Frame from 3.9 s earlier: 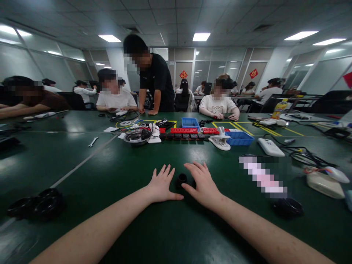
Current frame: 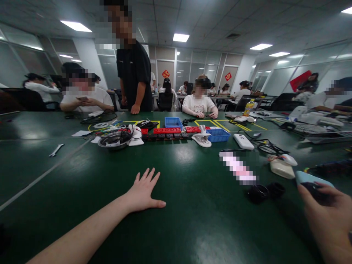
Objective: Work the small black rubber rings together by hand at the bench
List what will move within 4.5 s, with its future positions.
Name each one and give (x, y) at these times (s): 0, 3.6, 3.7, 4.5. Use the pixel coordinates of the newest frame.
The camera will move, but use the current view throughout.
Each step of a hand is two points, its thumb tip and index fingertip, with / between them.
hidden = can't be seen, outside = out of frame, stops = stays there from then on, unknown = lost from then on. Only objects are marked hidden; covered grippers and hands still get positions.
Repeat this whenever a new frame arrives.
small black rubber ring: hidden (113, 221) (145, 196) (169, 172)

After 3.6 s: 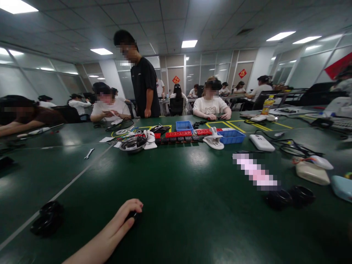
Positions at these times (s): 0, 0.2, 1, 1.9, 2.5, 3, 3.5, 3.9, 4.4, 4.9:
small black rubber ring: (133, 213) (159, 194) (181, 175) (181, 180) (185, 180) (182, 182) (183, 183) (183, 178) (182, 177) (183, 182)
left hand: (132, 216)/(140, 212) (160, 196)/(166, 193) (184, 182)/(181, 167) (183, 188)/(183, 184) (191, 191)/(185, 175) (183, 191)/(185, 181) (185, 196)/(187, 175) (187, 188)/(180, 180) (186, 186)/(182, 177) (185, 193)/(186, 177)

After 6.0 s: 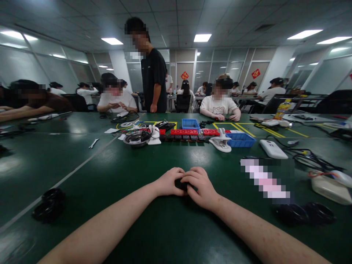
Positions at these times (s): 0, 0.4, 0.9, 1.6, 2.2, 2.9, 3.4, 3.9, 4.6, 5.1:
small black rubber ring: (185, 184) (187, 182) (187, 182) (186, 192) (187, 183) (184, 189) (188, 187) (186, 184) (184, 185) (186, 180)
left hand: (185, 194)/(189, 184) (189, 201)/(190, 170) (191, 193)/(186, 181) (188, 205)/(195, 182) (192, 193)/(186, 181) (183, 199)/(188, 192) (191, 209)/(193, 179) (188, 196)/(189, 180) (185, 201)/(191, 177) (187, 190)/(185, 178)
right hand: (189, 185)/(180, 183) (187, 182)/(185, 171) (183, 181)/(187, 177) (184, 196)/(179, 194) (184, 182)/(187, 178) (191, 189)/(180, 190) (182, 190)/(185, 177) (185, 183)/(183, 179) (181, 193)/(181, 175) (183, 183)/(187, 175)

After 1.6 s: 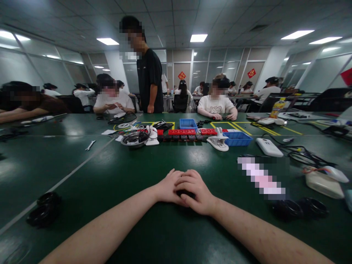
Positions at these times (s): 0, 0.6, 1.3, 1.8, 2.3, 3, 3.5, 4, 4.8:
small black rubber ring: (185, 192) (186, 182) (182, 189) (186, 187) (184, 184) (183, 185) (184, 180) (182, 186) (185, 183)
left hand: (187, 204)/(193, 181) (190, 193)/(185, 181) (182, 199)/(186, 192) (189, 209)/(191, 179) (187, 196)/(188, 180) (183, 201)/(189, 176) (186, 189)/(184, 178) (182, 195)/(186, 186) (188, 195)/(187, 180)
right hand: (182, 195)/(177, 194) (182, 182)/(186, 177) (189, 189)/(178, 190) (180, 190)/(183, 177) (183, 183)/(181, 178) (179, 193)/(179, 175) (181, 183)/(185, 175) (189, 192)/(183, 193) (180, 185)/(183, 179)

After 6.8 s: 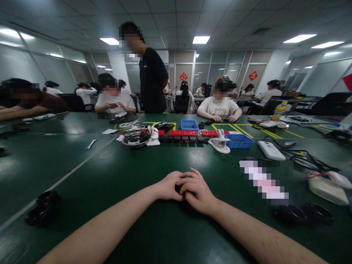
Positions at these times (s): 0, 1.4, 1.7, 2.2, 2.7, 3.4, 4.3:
left hand: (183, 199)/(191, 185) (183, 196)/(188, 184) (184, 198)/(190, 185) (192, 206)/(188, 175) (189, 196)/(183, 183) (185, 200)/(190, 187) (188, 198)/(189, 182)
right hand: (189, 193)/(181, 196) (187, 191)/(180, 186) (190, 193)/(183, 197) (183, 185)/(185, 173) (181, 186)/(186, 180) (188, 193)/(183, 195) (181, 187)/(186, 180)

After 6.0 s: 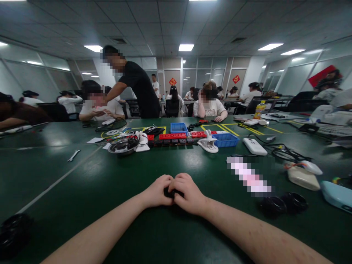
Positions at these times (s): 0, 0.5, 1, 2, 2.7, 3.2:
left hand: (172, 201)/(175, 194) (176, 207)/(181, 183) (180, 204)/(176, 189) unknown
right hand: (176, 195)/(169, 195) (171, 198)/(167, 188) (169, 190)/(176, 185) (174, 199)/(167, 195) (171, 189)/(174, 183) (176, 202)/(173, 207)

